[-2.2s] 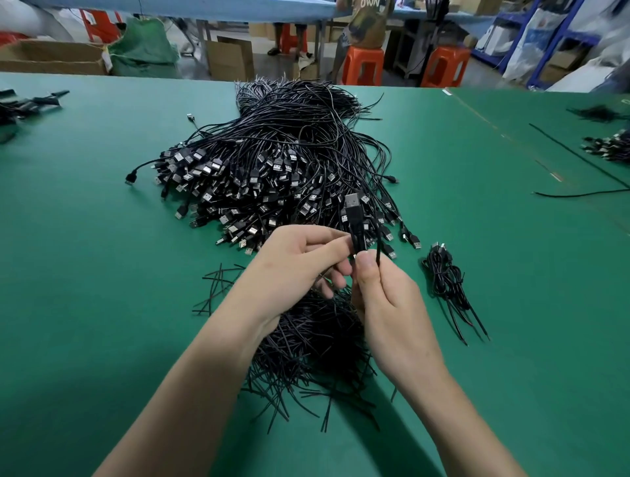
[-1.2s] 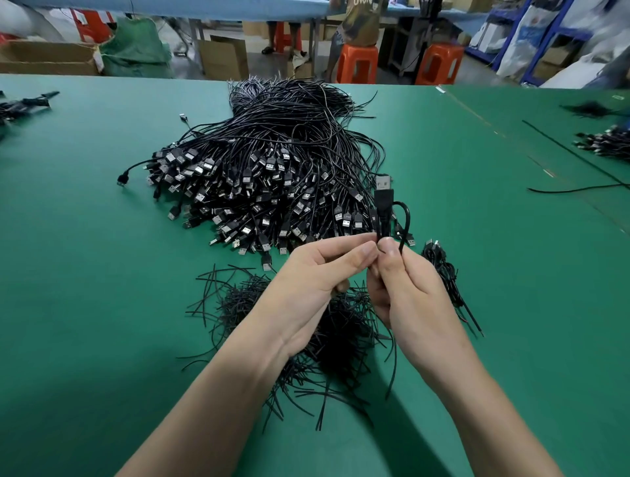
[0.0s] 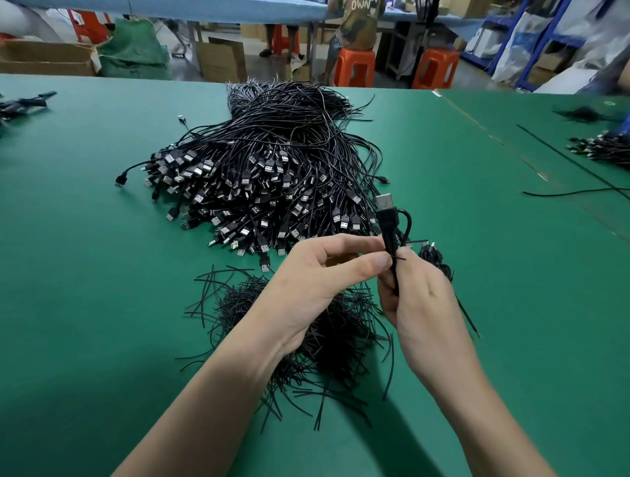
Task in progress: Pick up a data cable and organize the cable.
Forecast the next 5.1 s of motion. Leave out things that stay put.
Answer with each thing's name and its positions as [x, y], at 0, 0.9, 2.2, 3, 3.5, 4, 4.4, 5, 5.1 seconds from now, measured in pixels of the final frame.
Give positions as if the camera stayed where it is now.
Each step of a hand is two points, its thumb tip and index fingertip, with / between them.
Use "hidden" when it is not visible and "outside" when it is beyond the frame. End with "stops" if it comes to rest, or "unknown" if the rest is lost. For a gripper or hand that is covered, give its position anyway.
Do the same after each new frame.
black USB cable: [394, 246] [384, 252] [381, 251] [374, 256] [376, 278] [385, 231] [372, 268] [388, 260] [387, 262]
black twist tie: [396, 258] [398, 249] [391, 251] [388, 255] [380, 267] [390, 242] [381, 243] [388, 265] [387, 266]
left hand: [384, 260]/[391, 245] [380, 257]/[374, 278] [378, 256]/[377, 274] [383, 256]/[384, 273] [389, 266]/[382, 289] [379, 248]/[381, 239] [370, 244]/[372, 235] [367, 262]/[387, 243] [364, 257]/[387, 249]
right hand: [396, 252]/[395, 289] [386, 250]/[370, 288] [384, 255]/[379, 294] [379, 261]/[379, 304] [387, 260]/[388, 264] [393, 230]/[388, 246] [383, 234]/[379, 254] [390, 240]/[385, 252] [391, 238]/[388, 255]

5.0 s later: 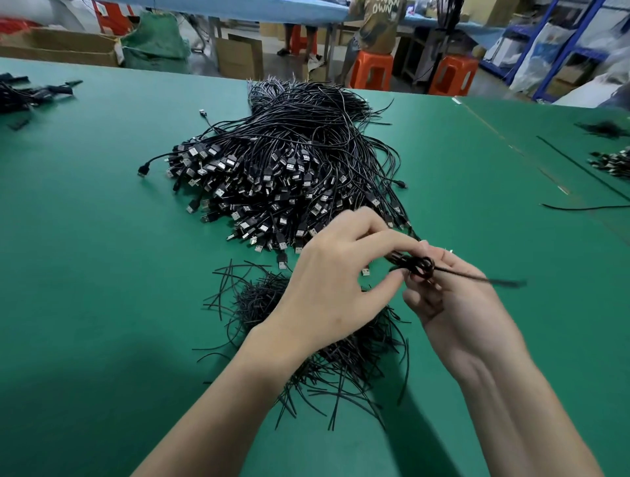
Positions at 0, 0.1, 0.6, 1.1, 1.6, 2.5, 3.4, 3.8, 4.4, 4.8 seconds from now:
black USB cable: [415, 265] [414, 266] [409, 241] [409, 264] [413, 264] [403, 262] [431, 265] [460, 279] [460, 279] hidden
black USB cable: hidden hidden hidden hidden hidden hidden hidden hidden [351, 181] [426, 218]
black twist tie: [413, 269] [412, 270] [412, 254] [413, 269] [425, 257] [405, 263] hidden hidden hidden hidden
left hand: [392, 265]/[415, 247] [390, 259]/[413, 253] [396, 268]/[398, 220] [389, 239]/[399, 268] [404, 285]/[400, 245] [403, 273]/[416, 253] [384, 271]/[412, 257] [278, 170]/[259, 168] [348, 224]/[351, 246] [389, 300]/[390, 280]
right hand: [416, 245]/[412, 255] [417, 243]/[415, 259] [411, 250]/[408, 262] [411, 260]/[412, 270] [432, 252]/[427, 266] [415, 259]/[412, 272] [426, 265]/[436, 261] [418, 279]/[424, 270] [408, 254]/[377, 268] [437, 230]/[428, 241]

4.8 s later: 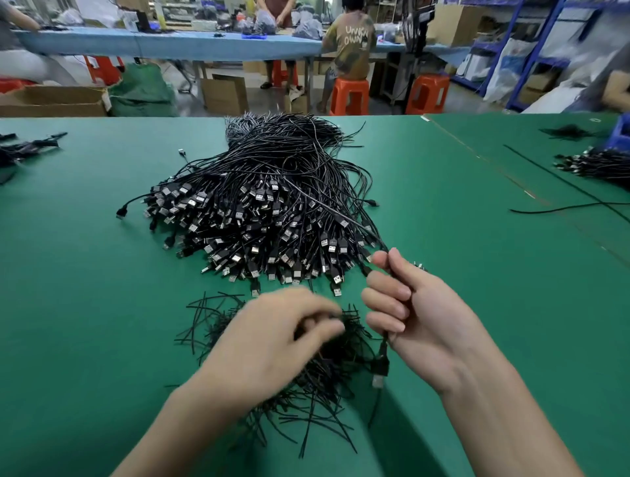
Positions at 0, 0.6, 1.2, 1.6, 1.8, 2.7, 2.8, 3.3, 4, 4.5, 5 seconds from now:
black USB cable: [372, 239] [381, 314] [355, 315] [331, 294] [351, 317] [335, 316] [335, 321] [322, 300] [369, 269] [344, 263] [323, 260]
left hand: [343, 321]/[348, 301] [361, 295]/[364, 296] [336, 268]/[352, 276] [308, 239]/[303, 252] [326, 261]/[348, 266] [320, 281]/[331, 275] [321, 280]/[322, 280] [320, 266]/[320, 267] [356, 279]/[355, 277] [359, 266]/[356, 282] [329, 249]/[341, 249]
right hand: [385, 248]/[374, 261] [379, 223]/[364, 251] [360, 219]/[335, 236] [328, 258]/[305, 317] [353, 230]/[336, 243] [316, 293]/[295, 324] [314, 290]/[296, 318] [321, 275]/[320, 283] [373, 239]/[339, 247] [352, 283]/[343, 301] [320, 270]/[312, 280]

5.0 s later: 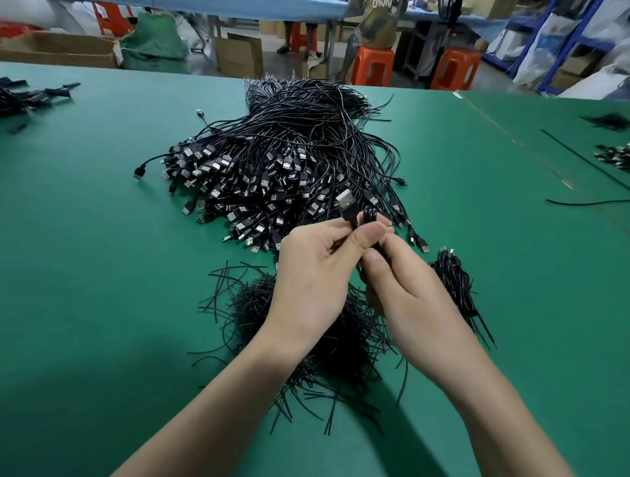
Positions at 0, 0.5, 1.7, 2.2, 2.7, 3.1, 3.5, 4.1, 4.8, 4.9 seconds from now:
black USB cable: [368, 236] [387, 234] [389, 249] [400, 251] [381, 250] [403, 248] [398, 248] [380, 268] stops
black twist tie: hidden hidden hidden [335, 276] [368, 246] [389, 257] [386, 259] [386, 271] [393, 266] [390, 264]
left hand: [376, 225]/[389, 225] [381, 234]/[383, 276] [335, 333]/[324, 326] [331, 272]/[327, 284] [366, 240]/[377, 257] [381, 255]/[404, 252] [383, 266]/[393, 250] [383, 267]/[391, 268] [376, 261]/[377, 274] [380, 264]/[377, 276]
right hand: [362, 247]/[356, 256] [380, 244]/[383, 285] [383, 264]/[381, 296] [394, 264]/[389, 297] [378, 258]/[375, 293] [400, 256]/[394, 293] [392, 256]/[386, 294] [371, 280]/[363, 322] [384, 268]/[387, 313] [381, 267]/[384, 313]

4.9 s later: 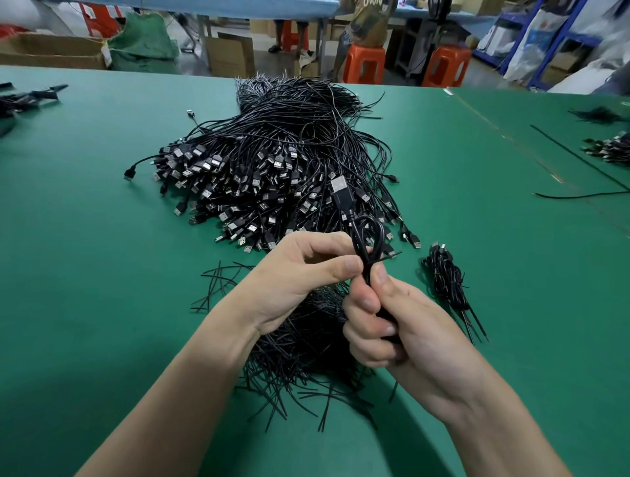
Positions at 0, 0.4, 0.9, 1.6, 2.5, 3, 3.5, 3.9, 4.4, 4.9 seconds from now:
black USB cable: [369, 261] [380, 265] [380, 268] [382, 260] [375, 240] [393, 264] [396, 244] [402, 257] [385, 251] [406, 295]
black twist tie: [380, 260] [395, 261] [394, 255] [388, 254] [382, 249] [390, 250] [398, 251] [394, 254] [388, 257] hidden
left hand: [370, 261]/[368, 272] [380, 257]/[394, 255] [383, 251]/[377, 281] [388, 250]/[391, 274] [381, 254]/[379, 209] [374, 239]/[394, 238] [380, 262]/[387, 205] [373, 255]/[394, 235] [383, 264]/[387, 205] [374, 265]/[411, 269]
right hand: [370, 263]/[374, 308] [373, 268]/[382, 315] [379, 264]/[348, 304] [391, 250]/[396, 260] [383, 244]/[389, 254] [391, 250]/[393, 248] [393, 251]/[405, 256] [391, 269]/[395, 259] [385, 261]/[396, 272] [394, 270]/[381, 272]

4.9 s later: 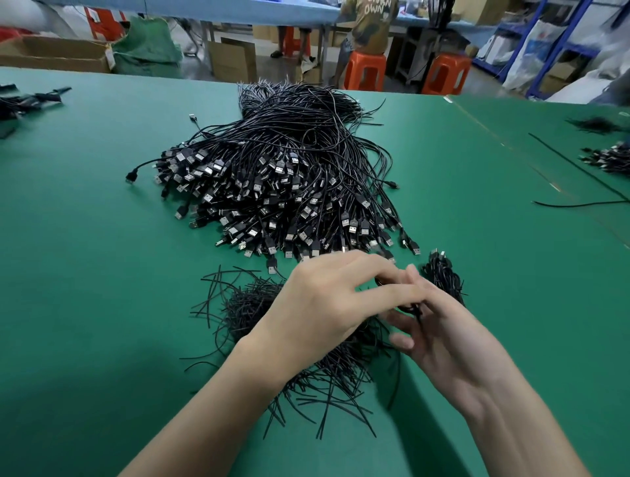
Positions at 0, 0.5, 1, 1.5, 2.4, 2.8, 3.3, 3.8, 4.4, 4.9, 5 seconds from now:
black USB cable: [406, 303] [465, 275] stops
black USB cable: hidden hidden hidden hidden [363, 242] [365, 233] [438, 245] [401, 233] [398, 250] [368, 241] [355, 265]
left hand: [374, 272]/[410, 276] [299, 173]/[296, 169] [277, 160]/[266, 165] [288, 165]/[260, 161] [372, 333]/[337, 340] [340, 242]/[358, 218] [397, 259]/[397, 260] [370, 245]/[374, 253] [362, 235]/[393, 234] [370, 268]/[356, 268] [360, 260]/[345, 257]
right hand: [393, 277]/[381, 279] [458, 275]/[476, 260] [417, 268]/[421, 297] [391, 271]/[393, 302] [378, 243]/[340, 254] [377, 234]/[389, 273] [459, 172]/[417, 189] [406, 187]/[374, 192] [406, 208]/[376, 204] [355, 243]/[363, 280] [356, 246]/[346, 288]

